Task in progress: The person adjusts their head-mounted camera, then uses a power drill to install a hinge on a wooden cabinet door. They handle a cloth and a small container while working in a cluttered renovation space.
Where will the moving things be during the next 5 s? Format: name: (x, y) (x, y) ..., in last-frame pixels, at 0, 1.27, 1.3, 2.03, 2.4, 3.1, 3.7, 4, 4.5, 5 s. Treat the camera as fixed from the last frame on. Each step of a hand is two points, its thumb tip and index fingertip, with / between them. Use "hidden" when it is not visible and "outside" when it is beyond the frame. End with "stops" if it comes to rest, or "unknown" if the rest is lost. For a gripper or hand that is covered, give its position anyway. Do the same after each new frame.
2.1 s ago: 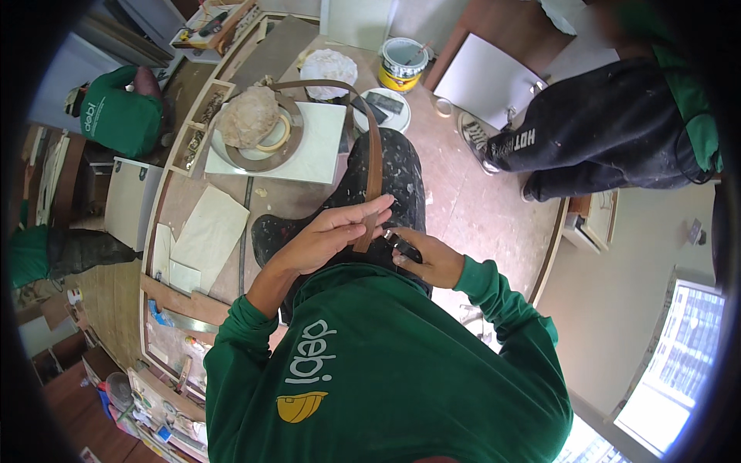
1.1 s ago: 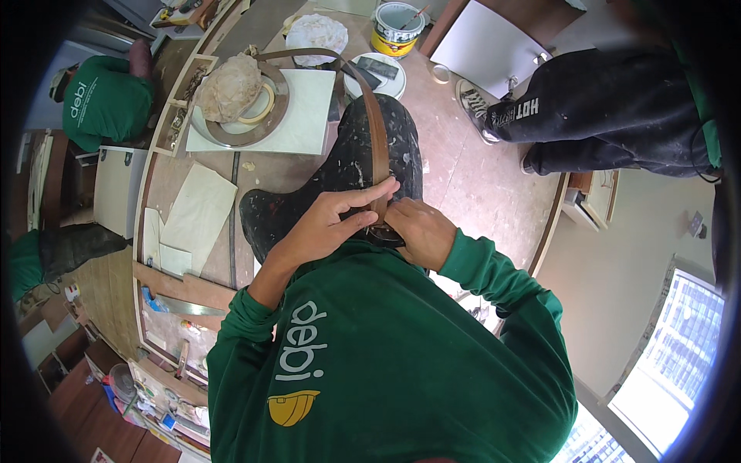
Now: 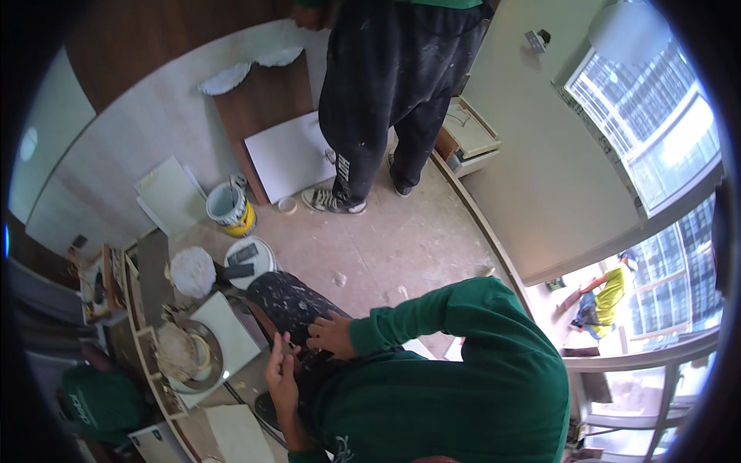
brown wood-grain edge banding strip: (262, 318) (260, 339) (260, 338) (260, 322) (262, 327) (258, 322) (258, 319) (263, 313) stops
black and metal hole punch: (308, 354) (325, 354) (324, 353) (312, 362) (315, 361) (312, 350) (314, 344) (322, 338) (324, 335) (323, 331)
left hand: (289, 354)/(278, 334) (295, 368)/(265, 340) (296, 368)/(263, 339) (294, 362)/(254, 335) (288, 354)/(278, 337) (279, 329)/(284, 324) (279, 325)/(283, 322) (289, 324)/(292, 319) (295, 323)/(299, 319) (297, 323)/(302, 320)
right hand: (331, 358)/(311, 344) (341, 345)/(318, 341) (340, 344)/(318, 341) (318, 350)/(312, 347) (325, 363)/(315, 350) (329, 361)/(322, 348) (324, 359)/(320, 338) (328, 351)/(329, 331) (341, 344)/(338, 328) (338, 337)/(336, 325)

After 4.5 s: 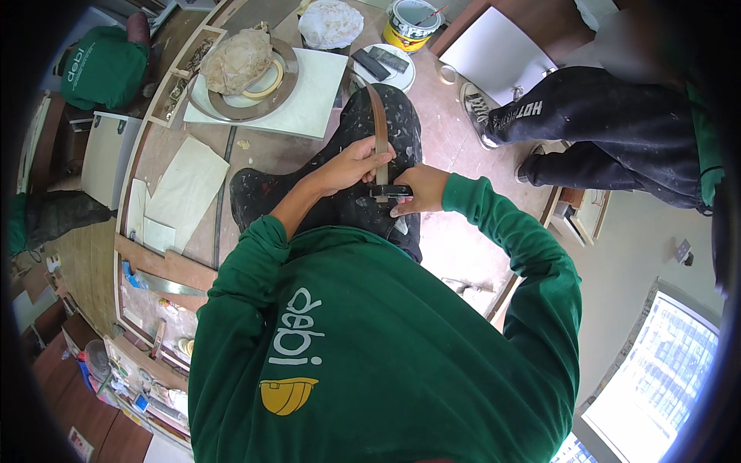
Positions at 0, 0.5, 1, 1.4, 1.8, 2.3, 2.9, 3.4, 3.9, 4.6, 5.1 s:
brown wood-grain edge banding strip: (380, 120) (381, 121) (381, 122) (382, 122) (384, 121) (385, 121) (384, 121) (384, 121) (381, 121) (397, 122) (386, 113)
black and metal hole punch: (391, 191) (394, 188) (390, 188) (390, 190) (394, 183) (394, 182) (393, 181) (391, 184) (417, 180) (422, 127) (420, 163)
left hand: (392, 156)/(393, 157) (392, 158)/(394, 161) (392, 159)/(393, 162) (392, 160)/(393, 162) (395, 163)/(394, 165) (393, 166)/(395, 167) (393, 169)/(394, 169) (392, 169)/(394, 167) (394, 159)/(396, 161) (382, 152)/(395, 159) (322, 122)/(371, 132)
right hand: (397, 215)/(406, 200) (401, 207)/(407, 196) (395, 207)/(405, 195) (391, 204)/(402, 192) (403, 208)/(409, 193) (404, 207)/(410, 190) (402, 204)/(410, 188) (393, 201)/(406, 185) (424, 199)/(422, 198) (405, 152)/(402, 137) (412, 175)/(414, 160)

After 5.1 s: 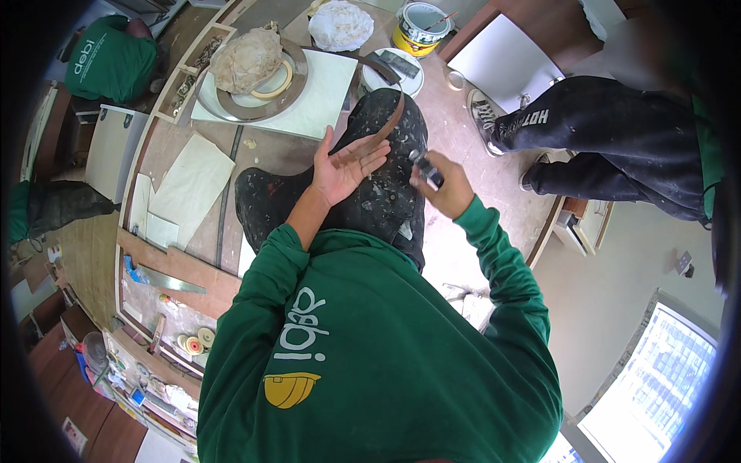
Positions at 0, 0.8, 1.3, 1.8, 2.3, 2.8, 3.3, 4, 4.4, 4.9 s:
brown wood-grain edge banding strip: (394, 118) (317, 84) stops
black and metal hole punch: (426, 169) (396, 202) (409, 190) (335, 187) (331, 185) (334, 176) (367, 140) (301, 115) (266, 82) hidden
left hand: (329, 125)/(378, 137) (324, 149)/(346, 138) (326, 150)/(349, 141) (316, 152)/(353, 139) (318, 154)/(351, 140) (326, 151)/(351, 139) (339, 187)/(338, 169) (281, 195)/(280, 192) (291, 191)/(298, 188) (383, 99)/(398, 99)
right hand: (418, 180)/(420, 166) (407, 205)/(398, 189) (406, 202)/(402, 180) (352, 183)/(341, 170) (349, 179)/(345, 170) (352, 177)/(347, 163) (348, 176)/(348, 164) (293, 140)/(297, 128) (268, 94)/(265, 66) (500, 103)/(473, 52)

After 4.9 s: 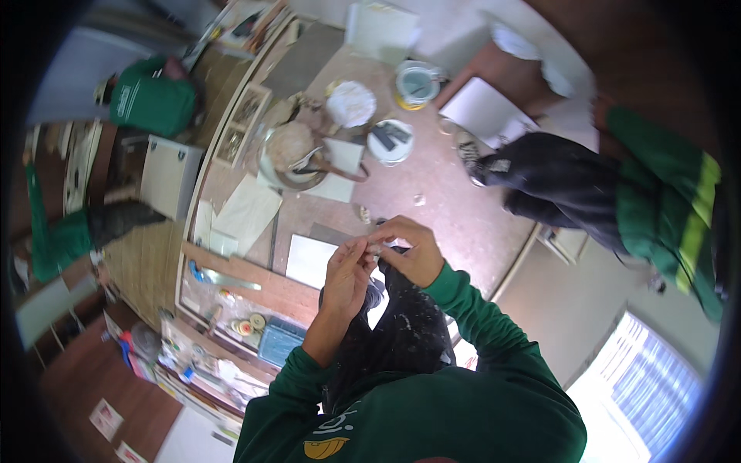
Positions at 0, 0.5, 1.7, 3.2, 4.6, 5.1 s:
left hand: (358, 244)/(363, 242) (417, 341)/(419, 341) (587, 339)/(585, 335) (647, 273)/(644, 270) (660, 220)/(661, 217) (659, 214)/(660, 209)
right hand: (382, 252)/(376, 240) (441, 373)/(444, 366) (597, 339)/(592, 335) (625, 340)/(623, 339) (615, 317)/(613, 316) (614, 315)/(613, 314)

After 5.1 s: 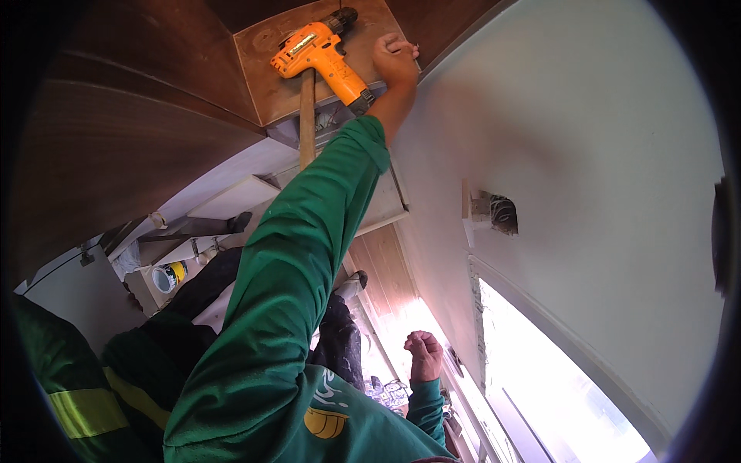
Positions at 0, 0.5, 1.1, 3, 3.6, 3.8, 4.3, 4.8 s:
left hand: (407, 44)/(397, 35) (410, 43)/(392, 30) (412, 46)/(396, 37) (420, 58)/(404, 42) (423, 66)/(405, 44) (420, 68)/(406, 43) (410, 54)/(391, 38) (416, 61)/(399, 38)

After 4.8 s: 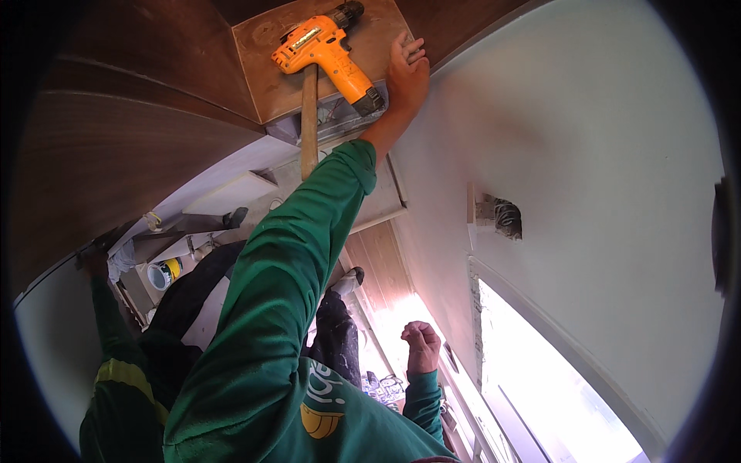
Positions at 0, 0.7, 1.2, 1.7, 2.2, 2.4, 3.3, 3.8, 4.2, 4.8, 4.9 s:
left hand: (423, 59)/(406, 34) (424, 67)/(424, 42) (420, 69)/(421, 44) (420, 68)/(423, 44) (422, 69)/(421, 43) (421, 70)/(423, 44) (422, 70)/(419, 43) (431, 97)/(434, 76) (367, 283)/(362, 276) (319, 320)/(314, 316) (322, 324)/(317, 319)
right hand: (414, 326)/(410, 326) (416, 324)/(412, 325) (417, 325)/(413, 325) (415, 325)/(411, 325) (415, 325)/(411, 326) (414, 326)/(410, 326) (411, 327)/(407, 328) (411, 331)/(408, 331) (412, 349)/(405, 349) (393, 361)/(395, 363) (398, 357)/(400, 358)

